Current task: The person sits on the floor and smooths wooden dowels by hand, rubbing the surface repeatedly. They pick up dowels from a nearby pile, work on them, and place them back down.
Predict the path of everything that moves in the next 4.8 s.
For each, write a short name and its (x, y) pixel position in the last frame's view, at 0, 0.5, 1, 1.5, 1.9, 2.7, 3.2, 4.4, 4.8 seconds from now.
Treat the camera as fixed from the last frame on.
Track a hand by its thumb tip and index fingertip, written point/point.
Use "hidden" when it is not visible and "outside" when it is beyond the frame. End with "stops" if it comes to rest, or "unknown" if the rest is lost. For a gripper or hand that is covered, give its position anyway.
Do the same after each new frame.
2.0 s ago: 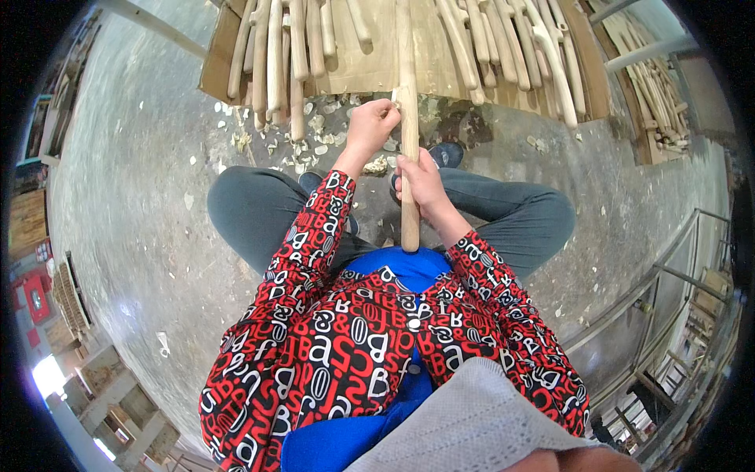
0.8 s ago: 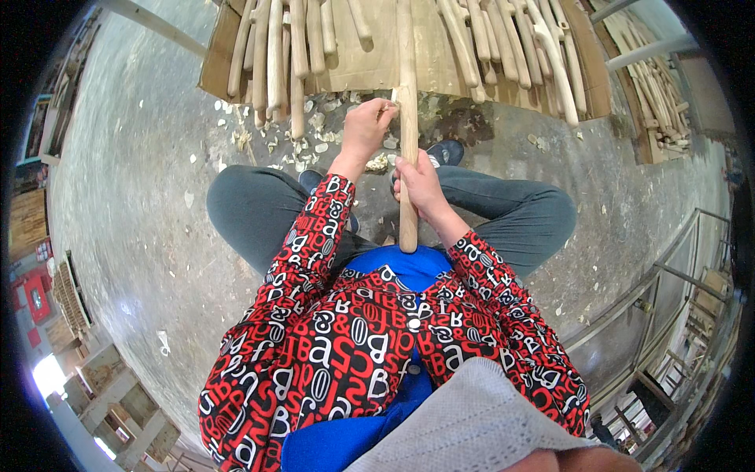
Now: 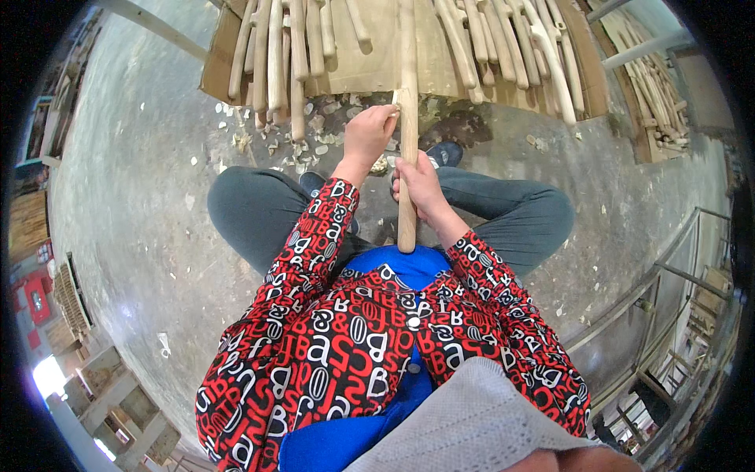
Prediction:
wooden dowel with side joint: (408, 106) (408, 107) (411, 104) (415, 106) (411, 106) (414, 109) (415, 108) (447, 99) (435, 98)
left hand: (395, 113)/(393, 108) (395, 111)/(391, 107) (399, 107)/(400, 111) (401, 105)/(398, 107) (400, 110)/(398, 112) (401, 112)/(398, 108) (405, 112)/(400, 115) (413, 84)/(418, 72) (402, 81)/(406, 76)
right hand: (396, 158)/(400, 157) (394, 158)/(400, 155) (401, 153)/(399, 152) (403, 154)/(402, 155) (398, 158)/(400, 158) (401, 161)/(403, 159) (403, 159)/(402, 155) (453, 141)/(461, 106) (429, 135)/(446, 97)

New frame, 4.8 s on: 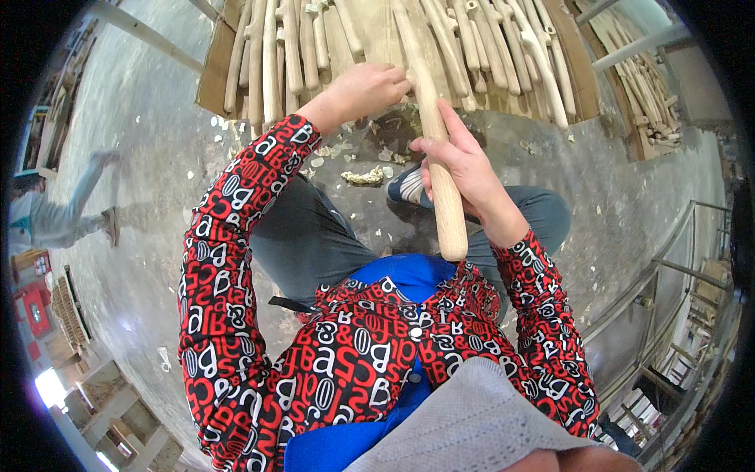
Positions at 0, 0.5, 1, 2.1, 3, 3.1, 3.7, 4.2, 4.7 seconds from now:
wooden dowel with side joint: (429, 109) (464, 75) (465, 47) (428, 59) (417, 76) stops
left hand: (396, 92)/(400, 87) (380, 34)/(387, 40) (383, 30)/(401, 28) (409, 34)/(414, 36) (408, 49)/(412, 39) (408, 50)/(412, 39) (410, 56)/(411, 47) (410, 58)/(409, 49) (392, 43)/(389, 38)
right hand: (425, 145)/(440, 107) (494, 82)/(465, 53) (516, 45)/(476, 25) (468, 68)/(442, 37) (445, 93)/(435, 61) (444, 94)/(434, 62) (445, 104)/(440, 72) unknown

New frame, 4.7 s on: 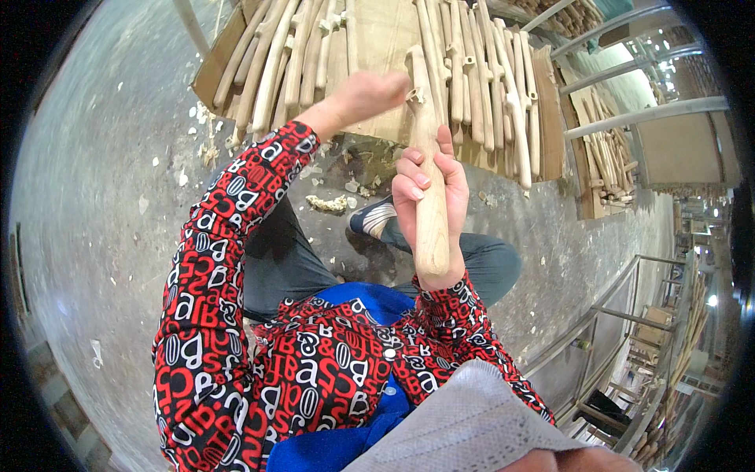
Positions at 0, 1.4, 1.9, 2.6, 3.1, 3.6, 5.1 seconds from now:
wooden dowel with side joint: (426, 125) (417, 135) (418, 136) (422, 145) (419, 170) (412, 185) (406, 189)
left hand: (401, 85)/(399, 80) (394, 112)/(399, 106) (391, 117)/(397, 111) (389, 85)/(390, 79) (404, 140)/(399, 135) (399, 171)/(391, 156) (392, 169)/(385, 164)
right hand: (443, 156)/(445, 127) (415, 165)/(418, 131) (416, 171)/(419, 137) (421, 192)/(423, 155) (414, 236)/(419, 197) (404, 250)/(408, 213) (394, 256)/(399, 218)

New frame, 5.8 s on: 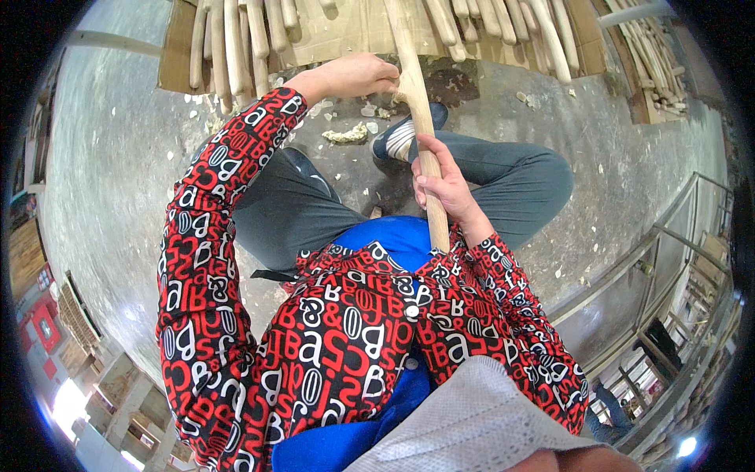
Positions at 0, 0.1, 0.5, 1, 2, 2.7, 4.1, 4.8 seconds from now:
wooden dowel with side joint: (418, 101) (417, 101) (418, 101) (417, 99) (415, 100) (414, 99) (410, 99) outside
left hand: (396, 85)/(390, 82) (396, 85)/(389, 83) (398, 83)/(391, 81) (397, 80)/(394, 78) (392, 83)/(392, 78) (395, 80)/(392, 81) (381, 70)/(371, 71) (190, 46)/(190, 50)
right hand: (419, 182)/(420, 136) (419, 182)/(419, 136) (421, 182)/(421, 135) (420, 181)/(421, 135) (418, 182)/(419, 135) (419, 183)/(420, 134) (413, 181)/(422, 131) (561, 75)/(572, 55)

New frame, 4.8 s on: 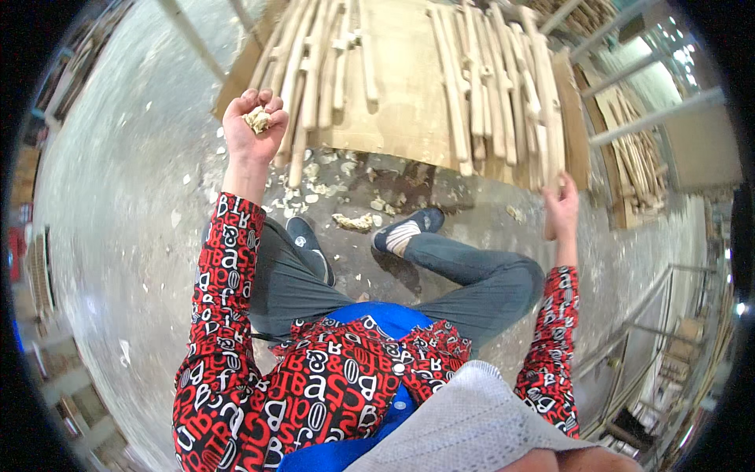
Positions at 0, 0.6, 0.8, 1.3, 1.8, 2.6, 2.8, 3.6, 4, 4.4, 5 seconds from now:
wooden dowel with taped side joint: (367, 50) (367, 50) (352, 32) (386, 172) (396, 208) (397, 214) (400, 212) (397, 213) (397, 212) (411, 213) (414, 219)
crumpled wad of tape scraps: (256, 120) (255, 106) (242, 125) (293, 139) hidden hidden hidden hidden hidden hidden hidden
left hand: (246, 99)/(246, 103) (231, 82)/(252, 84) (217, 85)/(246, 108) (287, 96)/(303, 103) (369, 173)/(368, 176) (373, 180)/(366, 182) (371, 181)/(368, 185) (374, 178)/(369, 182) (372, 179)/(371, 185) (386, 173)/(394, 171) (395, 177)/(391, 175)
right hand: (540, 189)/(553, 170) (373, 97)/(386, 80) (368, 91)/(380, 78) (406, 220)/(380, 222) (392, 230)/(390, 228) (391, 233)/(384, 230) (396, 232)/(386, 230) (394, 231)/(384, 231) (394, 230)/(387, 229) (413, 224)/(388, 222) (420, 228)/(390, 228)

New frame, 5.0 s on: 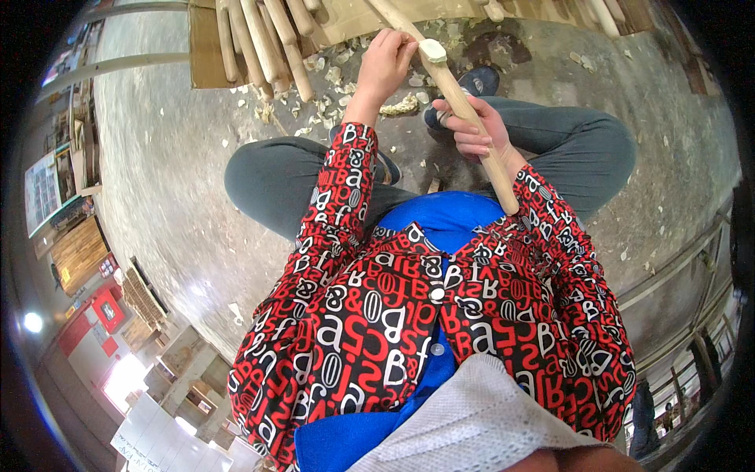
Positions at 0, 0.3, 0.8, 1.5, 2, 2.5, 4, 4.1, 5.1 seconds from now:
wooden dowel with taped side joint: (449, 87) (453, 86) (449, 86) (437, 79) (430, 83) (423, 83) stops
crumpled wad of tape scraps: hidden hidden hidden (370, 55) (411, 107) hidden hidden hidden (400, 91)
left hand: (417, 43)/(412, 43) (423, 62)/(423, 61) (417, 50)/(415, 43) (361, 38)/(361, 38) (402, 87)/(404, 79) (404, 82)/(398, 85) (384, 75)/(388, 78) (386, 73)/(387, 76) (386, 74)/(387, 70)
right hand: (470, 96)/(431, 104) (471, 94)/(435, 101) (469, 97)/(433, 105) (447, 103)/(438, 105) (435, 111)/(437, 106) (427, 114)/(435, 100) (424, 114)/(422, 103) (425, 113)/(422, 103) (438, 98)/(422, 96)

